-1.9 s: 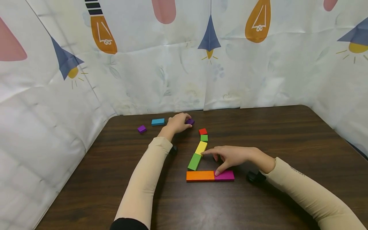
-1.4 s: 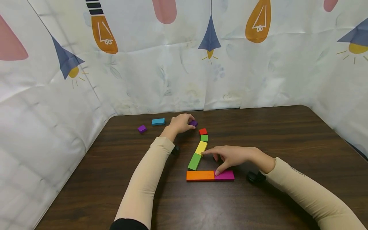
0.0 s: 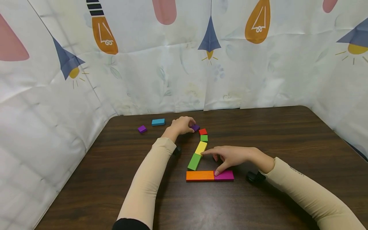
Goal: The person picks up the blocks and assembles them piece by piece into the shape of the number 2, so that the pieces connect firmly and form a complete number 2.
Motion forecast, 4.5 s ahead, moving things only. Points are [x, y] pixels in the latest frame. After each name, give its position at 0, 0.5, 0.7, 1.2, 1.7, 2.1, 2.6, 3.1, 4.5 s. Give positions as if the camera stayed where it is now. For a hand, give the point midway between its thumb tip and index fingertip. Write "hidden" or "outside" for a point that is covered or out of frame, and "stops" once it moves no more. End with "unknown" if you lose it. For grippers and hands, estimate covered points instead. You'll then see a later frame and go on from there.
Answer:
left hand: [189, 128] [191, 127] [191, 127] [191, 127] [191, 127] [186, 122] [177, 119] [155, 117] [139, 126]

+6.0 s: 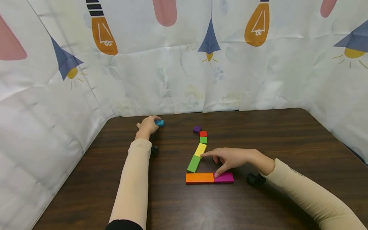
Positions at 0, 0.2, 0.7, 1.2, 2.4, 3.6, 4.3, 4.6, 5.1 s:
light blue rectangular block: [159, 123] [159, 123] [161, 123] [163, 122] [178, 125] [187, 129] stops
left hand: [152, 122] [151, 122] [154, 122] [157, 121] [174, 125] [181, 128] stops

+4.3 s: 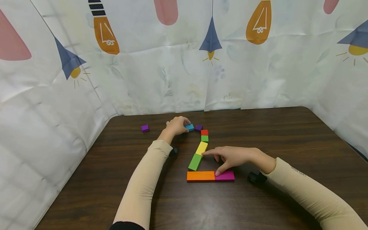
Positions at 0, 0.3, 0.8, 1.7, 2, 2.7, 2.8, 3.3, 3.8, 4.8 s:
left hand: [184, 127] [184, 128] [184, 128] [175, 119] [169, 117] [144, 116] [142, 117] [138, 123] [139, 127] [142, 125]

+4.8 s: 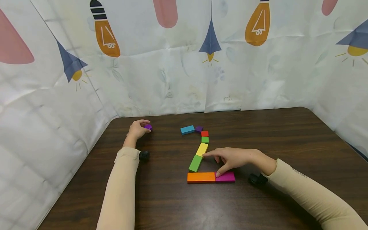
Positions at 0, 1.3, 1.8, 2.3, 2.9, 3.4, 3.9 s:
bright purple cube block: [148, 127] [166, 124] [172, 127] [176, 130] stops
left hand: [142, 127] [162, 123] [169, 126] [172, 130] [172, 133] stops

